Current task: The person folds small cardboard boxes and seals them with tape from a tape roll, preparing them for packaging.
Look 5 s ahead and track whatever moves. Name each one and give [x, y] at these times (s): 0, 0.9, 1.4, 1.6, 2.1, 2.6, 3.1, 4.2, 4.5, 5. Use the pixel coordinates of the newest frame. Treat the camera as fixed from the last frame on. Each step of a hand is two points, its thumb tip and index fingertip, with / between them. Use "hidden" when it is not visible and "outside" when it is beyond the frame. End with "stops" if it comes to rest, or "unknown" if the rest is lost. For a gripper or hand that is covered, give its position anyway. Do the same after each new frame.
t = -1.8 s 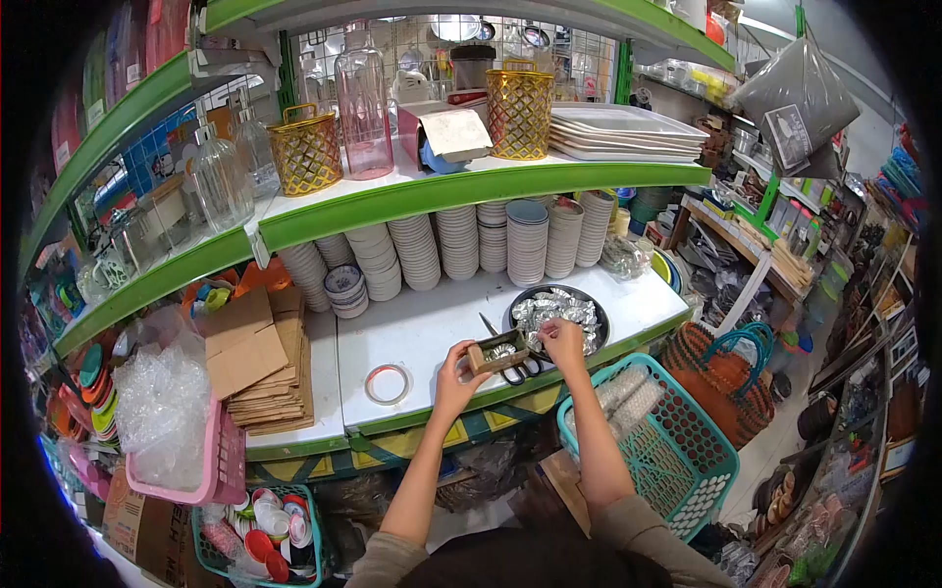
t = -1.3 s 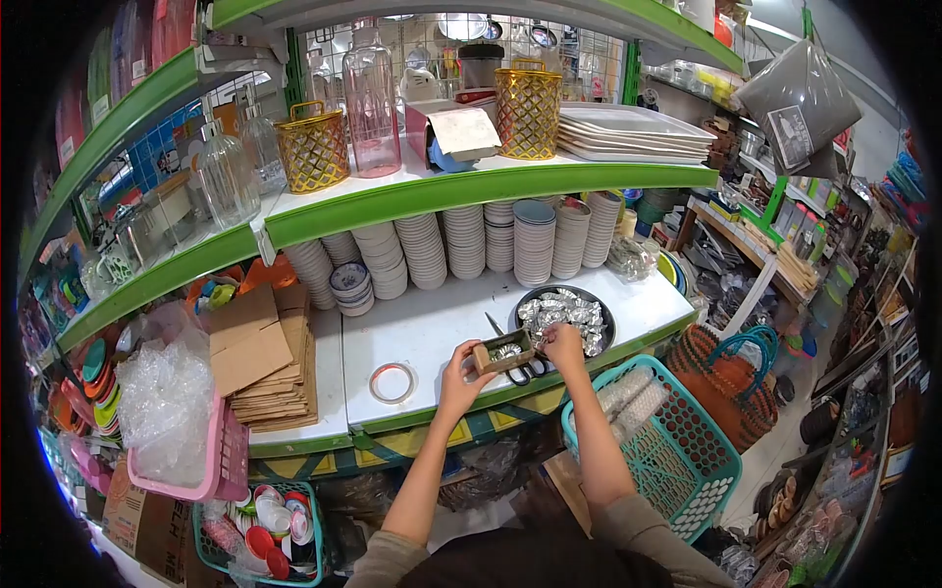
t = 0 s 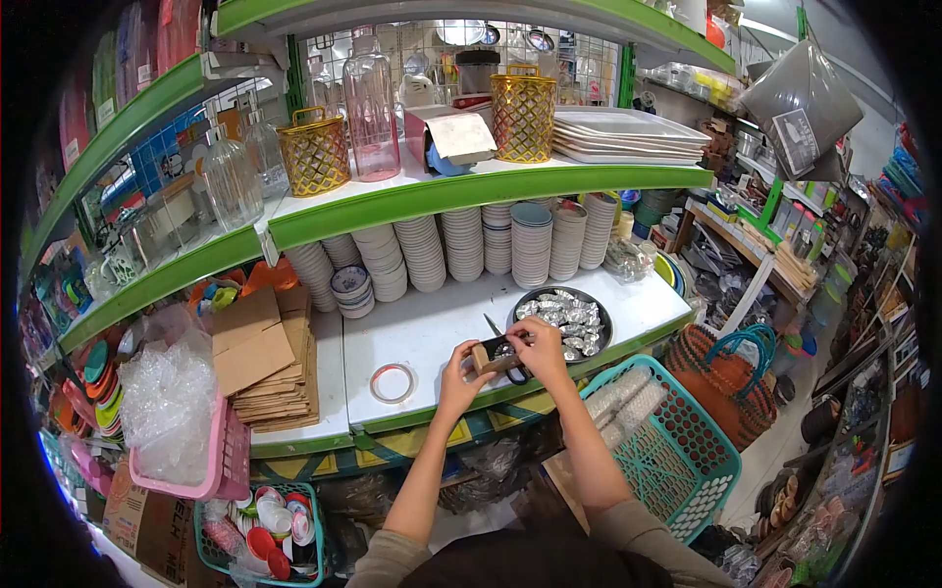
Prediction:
small cardboard box: [496, 354] [500, 354] [502, 354] [496, 356] [493, 354] [453, 368] [449, 369] [447, 375] stops
foil-wrapped piece: hidden [546, 336] [546, 325] [523, 335] hidden hidden hidden hidden hidden hidden
right hand: [510, 337]/[510, 331] [547, 341]/[544, 334] [536, 320]/[536, 314] [512, 330]/[512, 322] [504, 344]/[516, 323] [467, 361]/[478, 345] [468, 367]/[475, 352] [468, 369]/[464, 358] stops

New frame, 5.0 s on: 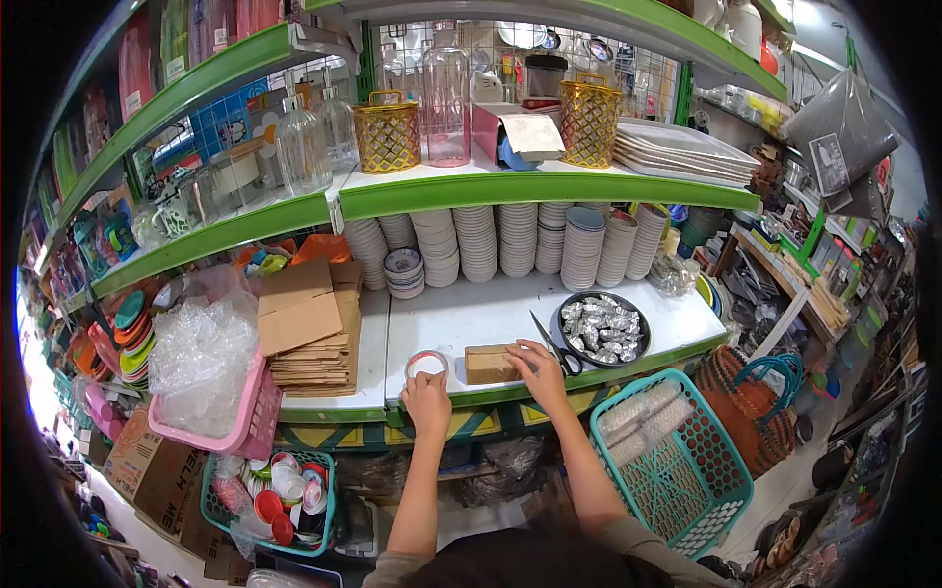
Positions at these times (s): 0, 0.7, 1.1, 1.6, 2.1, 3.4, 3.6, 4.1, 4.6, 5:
tape roll: [427, 367] [447, 366] [468, 362] [480, 364] [493, 373] [496, 376] [499, 378] [510, 389] [517, 397] [502, 389]
left hand: [444, 383]/[443, 376] [456, 374]/[449, 369] [480, 382]/[471, 370] [499, 393]/[492, 391] [507, 406]/[499, 408] [517, 408]/[506, 406] [517, 411]/[505, 408] [524, 422]/[511, 411] [535, 417]/[530, 404] [515, 398]/[506, 397]
right hand: [513, 360]/[511, 349] [511, 368]/[515, 341] [496, 380]/[496, 359] [503, 381]/[507, 358] [514, 381]/[522, 380] [529, 391]/[529, 378] [528, 388]/[528, 382] [538, 381]/[539, 381] [539, 362]/[542, 363] [507, 352]/[514, 349]

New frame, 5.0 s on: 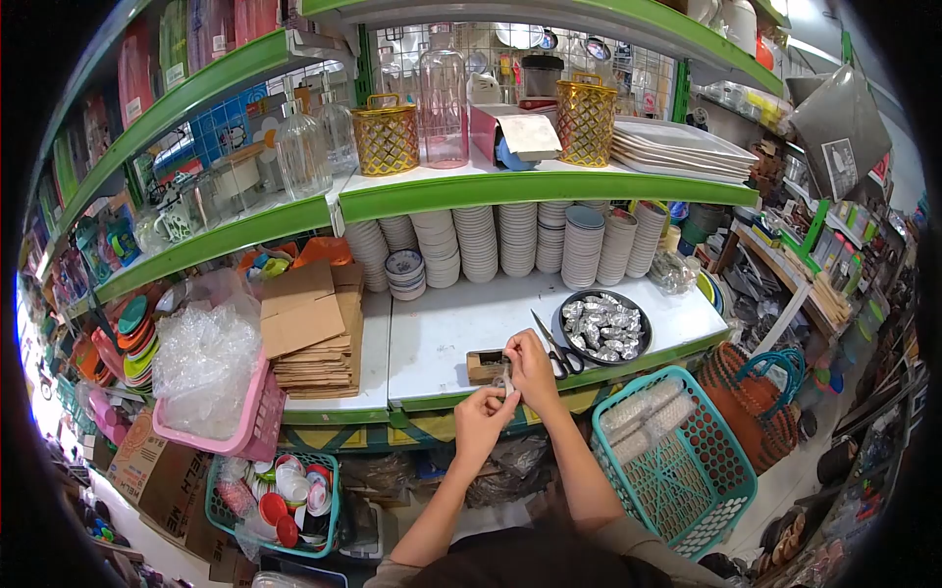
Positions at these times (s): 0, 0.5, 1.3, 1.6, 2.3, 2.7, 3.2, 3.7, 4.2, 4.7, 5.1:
tape roll: [503, 388] [490, 394] stops
left hand: [516, 397]/[508, 396] [498, 381]/[481, 368] [489, 374]/[476, 371] [486, 377]/[485, 381] [479, 376]/[482, 377] [481, 379]/[482, 377] [476, 381]/[479, 378] [483, 387]/[481, 378] [493, 394]/[482, 380] [493, 395]/[488, 390] [488, 392]/[484, 395]
right hand: [508, 351]/[515, 348] [486, 349]/[491, 344] [479, 345]/[484, 342] [480, 345]/[484, 344] [482, 349]/[482, 346] [479, 348]/[482, 347] [476, 353]/[481, 348] [480, 357]/[481, 347] [481, 358]/[481, 347] [478, 366]/[482, 347] [478, 370]/[482, 348]

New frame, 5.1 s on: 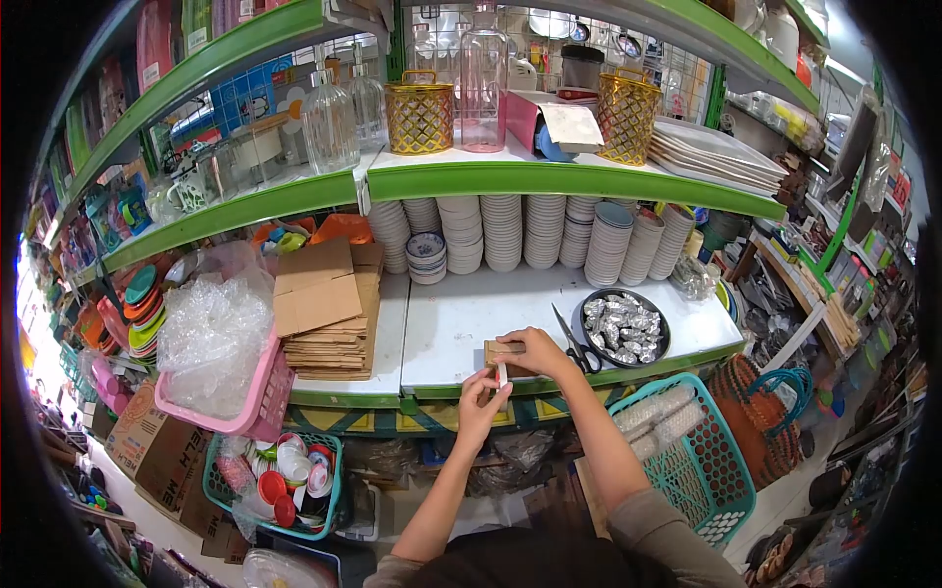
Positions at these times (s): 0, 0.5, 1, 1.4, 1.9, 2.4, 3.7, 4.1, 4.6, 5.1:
tape roll: [502, 384] [506, 388] [502, 390] [503, 390] [502, 388] [499, 389] [497, 392] [496, 397] [493, 389] [461, 379]
black-handled scissors: [575, 345] [575, 345] [575, 345] [575, 345] [572, 340] [570, 345] [544, 366] [545, 368] [562, 351] [558, 343]
left hand: [506, 386]/[500, 388] [514, 389]/[492, 373] [514, 391]/[485, 356] [522, 398]/[492, 355] [520, 395]/[492, 355] [515, 392]/[494, 356] [511, 390]/[493, 355] [514, 399]/[494, 357] [511, 409]/[498, 361] [480, 396]/[459, 356]
right hand: [496, 362]/[501, 339] [497, 366]/[501, 340] [496, 349]/[501, 340] [502, 342]/[504, 339] [576, 360]/[578, 345] [575, 368]/[583, 347] [576, 378]/[561, 361] [575, 380]/[562, 364] [569, 373]/[573, 351] [563, 360]/[566, 351]

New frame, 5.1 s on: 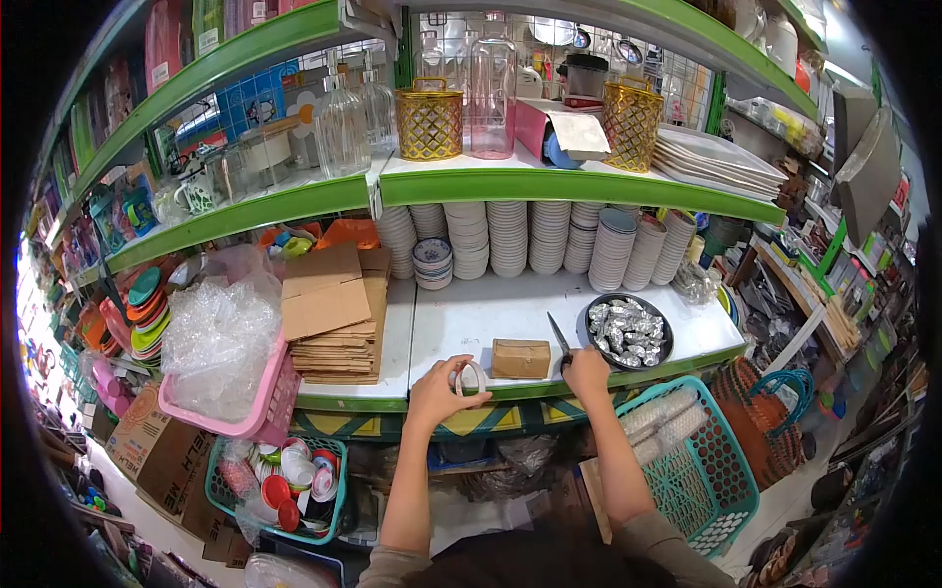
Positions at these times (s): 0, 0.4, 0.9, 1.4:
tape roll: [469, 382] [464, 376] [458, 361] [456, 360]
left hand: [489, 399]/[467, 360] [485, 393]/[461, 353] [472, 378]/[449, 342] [474, 377]/[442, 343]

